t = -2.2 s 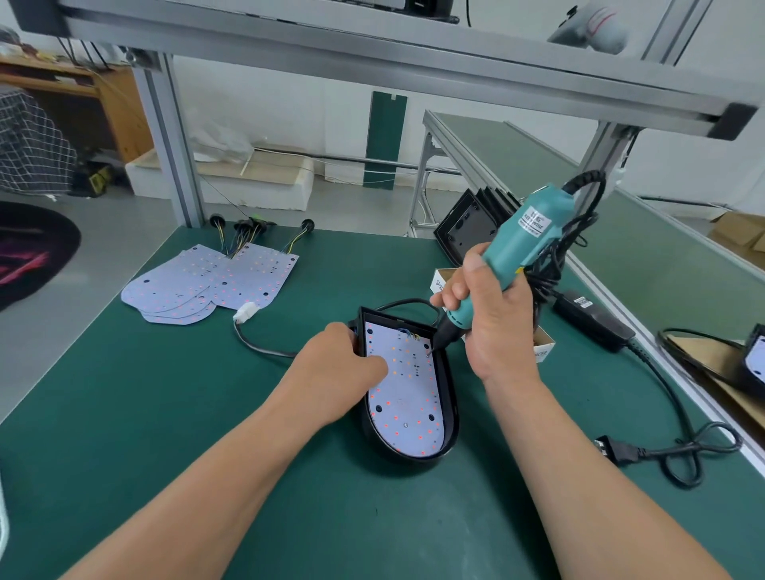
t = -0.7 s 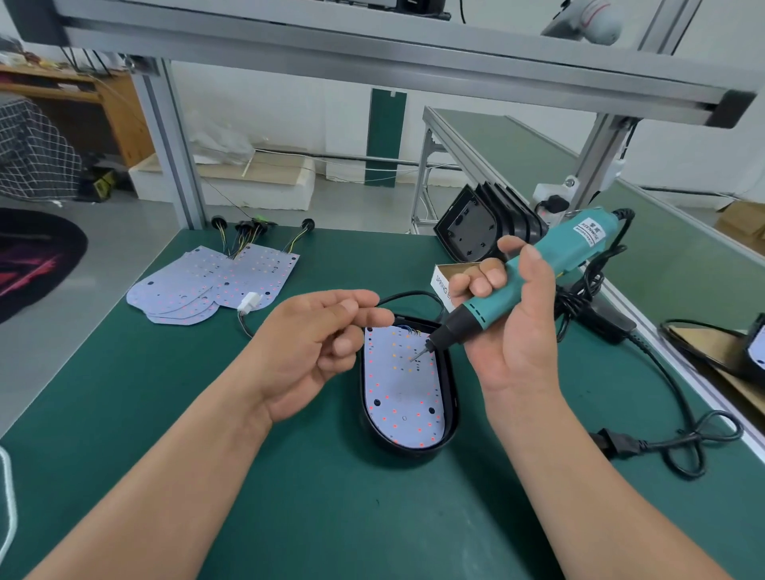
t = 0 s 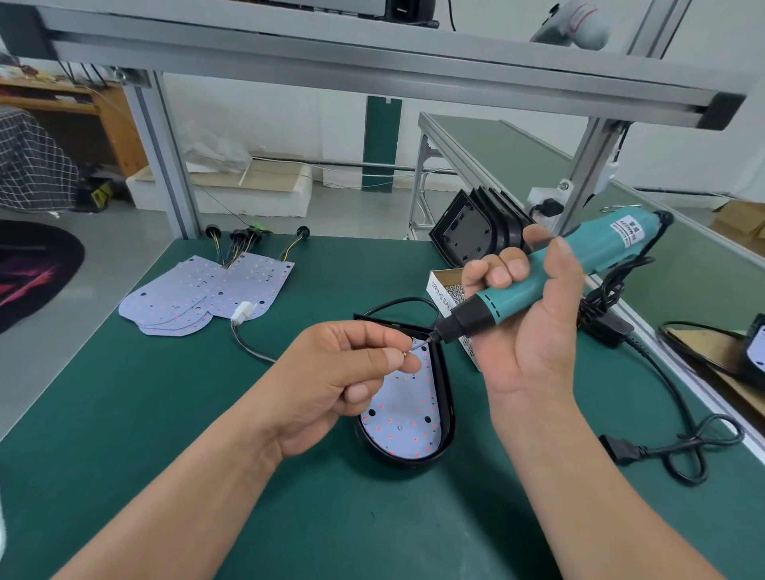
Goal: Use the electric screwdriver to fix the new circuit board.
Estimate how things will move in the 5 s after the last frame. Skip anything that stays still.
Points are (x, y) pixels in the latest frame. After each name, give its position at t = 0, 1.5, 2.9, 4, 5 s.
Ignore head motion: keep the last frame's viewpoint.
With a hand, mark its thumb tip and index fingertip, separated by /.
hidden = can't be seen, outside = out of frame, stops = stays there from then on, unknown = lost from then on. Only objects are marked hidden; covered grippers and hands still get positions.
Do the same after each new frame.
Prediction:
teal electric screwdriver: (552, 270) (528, 279) (471, 266) (469, 260) (462, 259)
left hand: (399, 364)/(407, 353) (391, 358)/(392, 342) (375, 376)/(370, 365) stops
right hand: (543, 238)/(526, 238) (527, 245)/(505, 253) (450, 244)/(449, 252) (444, 244)/(446, 254) (433, 247)/(439, 250)

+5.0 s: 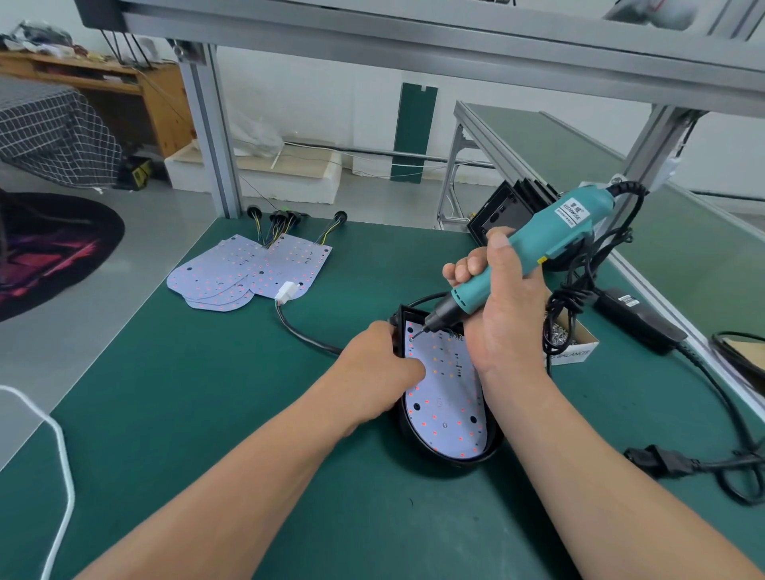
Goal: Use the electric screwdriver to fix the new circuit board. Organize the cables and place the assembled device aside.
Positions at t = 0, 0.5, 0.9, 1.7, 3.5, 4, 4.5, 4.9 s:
teal electric screwdriver: (526, 249) (514, 245) (500, 243) (574, 271) (641, 349) stops
black case with fitted circuit board: (447, 390) (447, 390) (444, 390) (444, 384) (368, 321) (392, 350) (415, 379) (408, 354)
left hand: (415, 367)/(409, 353) (411, 366)/(402, 360) (407, 366)/(405, 356) (407, 362)/(397, 357) (405, 326)/(427, 336) unknown
right hand: (486, 236)/(490, 240) (467, 239)/(470, 239) (447, 243)/(453, 251) (563, 240)/(539, 258) (439, 347)/(424, 326) (440, 315)/(442, 281) (481, 273)/(475, 289) (500, 273)/(483, 275)

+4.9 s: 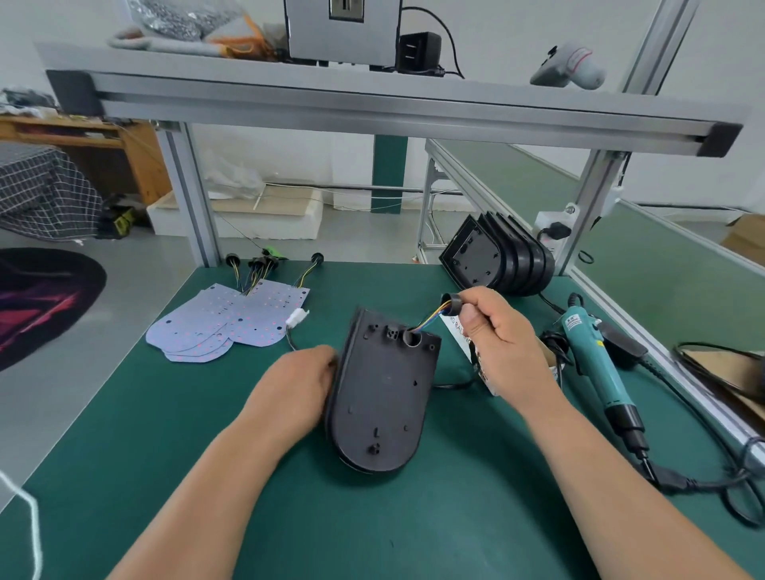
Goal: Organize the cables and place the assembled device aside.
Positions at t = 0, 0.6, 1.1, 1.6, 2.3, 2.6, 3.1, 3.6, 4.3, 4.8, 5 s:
black case with fitted circuit board: (382, 392) (362, 438) (362, 435) (363, 436) (348, 416) (353, 419) (377, 402) (380, 405) (385, 410) stops
left hand: (331, 367)/(333, 380) (403, 355)/(404, 343) (385, 360)/(384, 369) (374, 361)/(383, 362) (339, 357)/(295, 385) (345, 366)/(297, 387) (369, 361)/(366, 368) (369, 363)/(358, 374) (371, 362)/(352, 373) (370, 362)/(355, 370) (374, 362)/(360, 369)
right hand: (462, 308)/(447, 310) (411, 358)/(418, 361) (408, 336)/(417, 357) (413, 336)/(423, 359) (438, 337)/(425, 324) (390, 369)/(384, 347) (401, 355)/(397, 331) (404, 345)/(402, 334) (407, 353)/(401, 342) (408, 361)/(404, 352) (405, 361)/(407, 358)

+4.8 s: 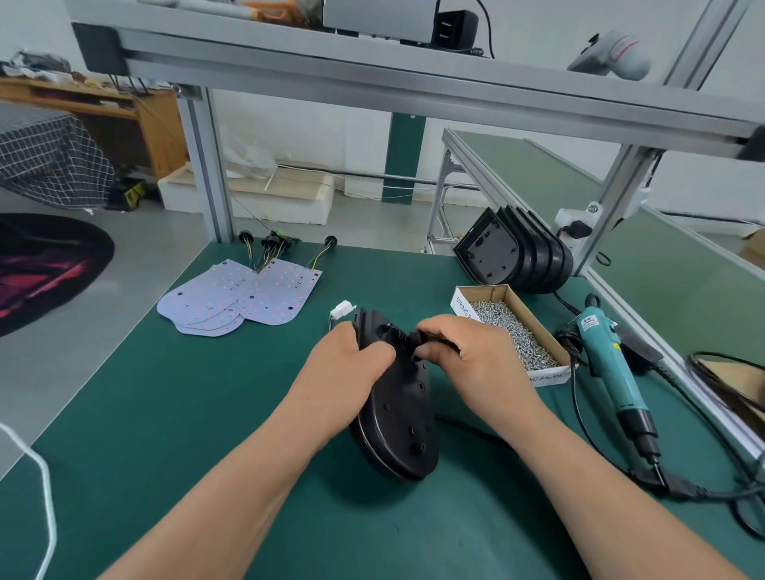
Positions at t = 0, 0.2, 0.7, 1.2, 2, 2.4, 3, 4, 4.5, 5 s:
black case with fitted circuit board: (396, 399) (397, 398) (397, 400) (400, 395) (392, 358) (416, 348) (546, 292) outside outside outside
left hand: (384, 347)/(367, 355) (388, 347)/(373, 353) (388, 350)/(369, 353) (387, 346)/(371, 353) (383, 314)/(379, 304) (390, 314)/(410, 297) (351, 357)/(375, 343) (365, 337)/(381, 337) (360, 345)/(379, 340) (360, 362)/(379, 344)
right hand: (421, 350)/(418, 340) (418, 349)/(420, 346) (426, 341)/(421, 330) (417, 348)/(412, 333) (432, 369)/(419, 336) (376, 392)/(383, 373) (561, 307)/(563, 313) outside outside (615, 314)/(610, 305)

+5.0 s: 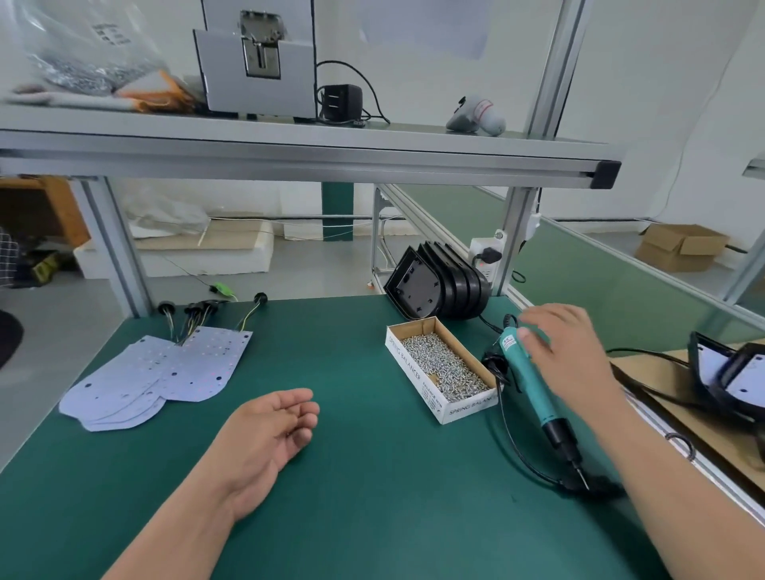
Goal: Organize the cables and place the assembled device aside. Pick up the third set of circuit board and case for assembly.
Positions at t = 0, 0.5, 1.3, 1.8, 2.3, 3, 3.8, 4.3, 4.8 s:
empty black plastic case: (414, 285) (408, 281) (390, 288) (351, 389) (358, 457) (368, 463) stops
white LED circuit board with cable: (204, 364) (204, 364) (204, 364) (204, 364) (204, 364) (217, 363) (260, 427) (219, 404) (260, 390)
left hand: (295, 424)/(314, 401) (292, 407)/(307, 397) (302, 430)/(318, 401) (269, 404)/(276, 391) (261, 417)/(272, 397) (255, 396)/(271, 382) (275, 383)/(235, 416) (205, 352)/(227, 367) (242, 359)/(276, 358)
right hand: (526, 332)/(521, 324) (453, 309)/(432, 312) (417, 306)/(412, 302) (345, 444)/(356, 437) (304, 372)/(321, 384) (269, 327)/(256, 329) (316, 356)/(314, 365) (321, 354)/(313, 336) (315, 381)/(308, 387)

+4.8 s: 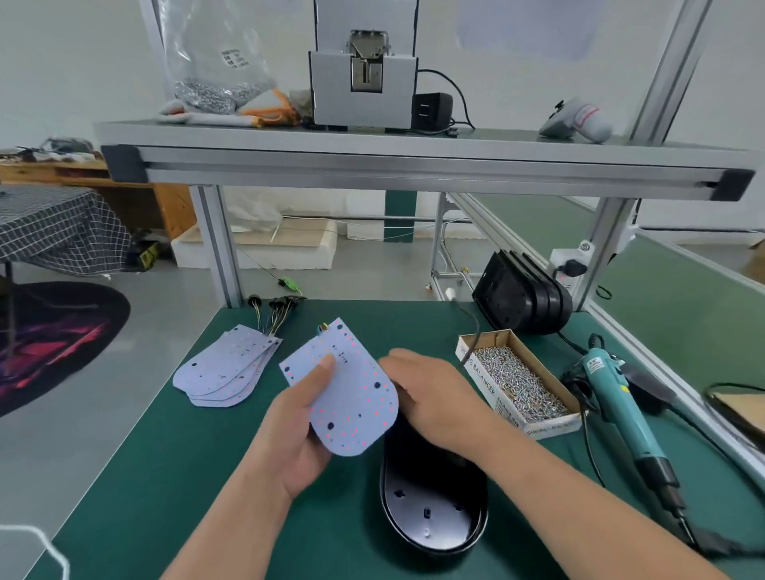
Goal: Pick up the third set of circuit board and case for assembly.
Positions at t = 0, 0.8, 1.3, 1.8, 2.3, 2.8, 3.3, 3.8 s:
empty black plastic case: (434, 481) (434, 481) (434, 481) (434, 481) (434, 481) (446, 464) (451, 494) (445, 496)
white LED circuit board with cable: (342, 387) (328, 395) (357, 411) (376, 422) (388, 437) (389, 424) (401, 438) (411, 439)
left hand: (329, 358)/(357, 359) (318, 359)/(339, 371) (353, 381)/(374, 386) (371, 392)/(383, 397) (389, 406)/(403, 415) (387, 397)/(405, 402) (411, 408)/(426, 415) (415, 402)/(441, 415)
right hand: (394, 385)/(387, 390) (478, 324)/(463, 327) (465, 342)/(461, 337) (492, 370)/(485, 368) (460, 393)/(457, 380) (467, 386)/(458, 381) (433, 407)/(438, 389) (420, 401)/(413, 371)

